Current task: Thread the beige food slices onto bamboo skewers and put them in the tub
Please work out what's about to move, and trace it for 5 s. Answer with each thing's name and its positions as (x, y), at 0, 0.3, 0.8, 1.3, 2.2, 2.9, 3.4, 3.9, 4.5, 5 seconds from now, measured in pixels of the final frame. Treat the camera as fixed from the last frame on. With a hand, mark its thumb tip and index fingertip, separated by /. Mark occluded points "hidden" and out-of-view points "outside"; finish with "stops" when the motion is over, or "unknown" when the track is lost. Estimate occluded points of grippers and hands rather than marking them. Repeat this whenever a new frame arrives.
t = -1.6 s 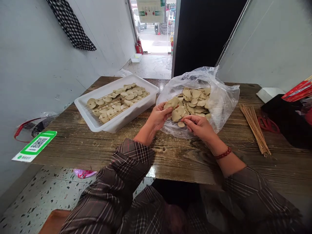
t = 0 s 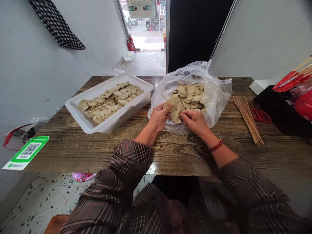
bamboo skewer with beige slices: (174, 109) (187, 96) (189, 94) (190, 93) (193, 92) (195, 91) (192, 92) (176, 109) (176, 113) (176, 113)
beige food slice: (170, 105) (185, 92) (185, 91) (187, 89) (189, 87) hidden hidden hidden hidden hidden
beige food slice: hidden hidden hidden hidden hidden hidden (181, 106) (162, 105) (158, 103) (160, 103)
left hand: (175, 104)/(174, 104) (167, 103)/(167, 103) (173, 111)/(175, 108) (177, 109)/(179, 111) (188, 116)/(185, 117) (191, 116)/(187, 116) (186, 106)/(182, 108) (164, 108)/(163, 102) (159, 103)/(156, 101) (160, 104)/(158, 104)
right hand: (180, 114)/(181, 120) (194, 105)/(193, 109) (195, 103)/(193, 107) (196, 102)/(193, 107) (198, 100)/(195, 105) (199, 101)/(196, 105) (197, 102)/(194, 106) (185, 115)/(186, 120) (187, 118)/(188, 123) (186, 119)/(187, 123)

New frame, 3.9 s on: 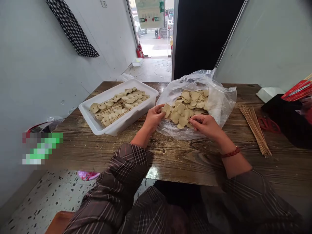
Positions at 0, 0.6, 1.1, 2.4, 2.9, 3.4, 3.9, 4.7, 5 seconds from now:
bamboo skewer with beige slices: (180, 115) (180, 118) (180, 118) (178, 117) (178, 118) (177, 117) (177, 116) (174, 117) (172, 116)
left hand: (168, 114)/(168, 107) (163, 108)/(161, 107) (164, 110)/(163, 109) (162, 108)/(159, 108) (163, 109)/(162, 109) (166, 111)/(164, 109) (169, 110)/(167, 106) (169, 109)/(170, 110) (168, 108)/(169, 108)
right hand: (189, 122)/(190, 126) (190, 124)/(191, 130) (190, 125)/(190, 129) (188, 125)/(188, 128) (187, 125)/(187, 128) (186, 125)/(186, 129) (185, 122)/(186, 128) (183, 124)/(183, 130) (183, 125)/(181, 127)

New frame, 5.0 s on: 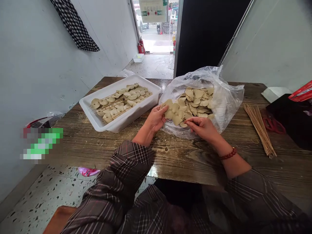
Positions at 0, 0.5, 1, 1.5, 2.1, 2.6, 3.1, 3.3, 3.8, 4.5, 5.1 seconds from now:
bamboo skewer with beige slices: (175, 113) (177, 113) (195, 101) (202, 96) (189, 103) (184, 114) stops
beige food slice: (168, 108) (172, 109) (192, 95) (199, 89) (184, 100) hidden hidden hidden hidden hidden hidden
beige food slice: hidden hidden hidden hidden (171, 105) (165, 103) (165, 102) (166, 104) stops
left hand: (172, 105)/(172, 105) (176, 107)/(176, 107) (175, 106)/(175, 106) (184, 115)/(187, 110) (174, 105)/(169, 105) (165, 103)/(161, 103) (166, 103)/(163, 103) (168, 104)/(166, 104) (165, 104)/(163, 104) (167, 104)/(164, 104) (169, 104)/(165, 103)
right hand: (186, 123)/(184, 125) (187, 122)/(185, 125) (201, 111)/(198, 114) (207, 106)/(203, 110) (199, 114)/(196, 118) (195, 121)/(195, 126) (195, 122)/(195, 127) (195, 122)/(195, 127) (195, 121)/(195, 127) (194, 122)/(194, 127) (192, 122)/(193, 128)

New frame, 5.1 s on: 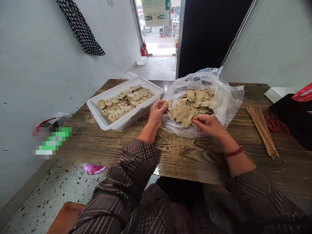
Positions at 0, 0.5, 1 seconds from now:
right hand: (193, 122)/(194, 127) (192, 121)/(192, 126) (190, 123)/(188, 125)

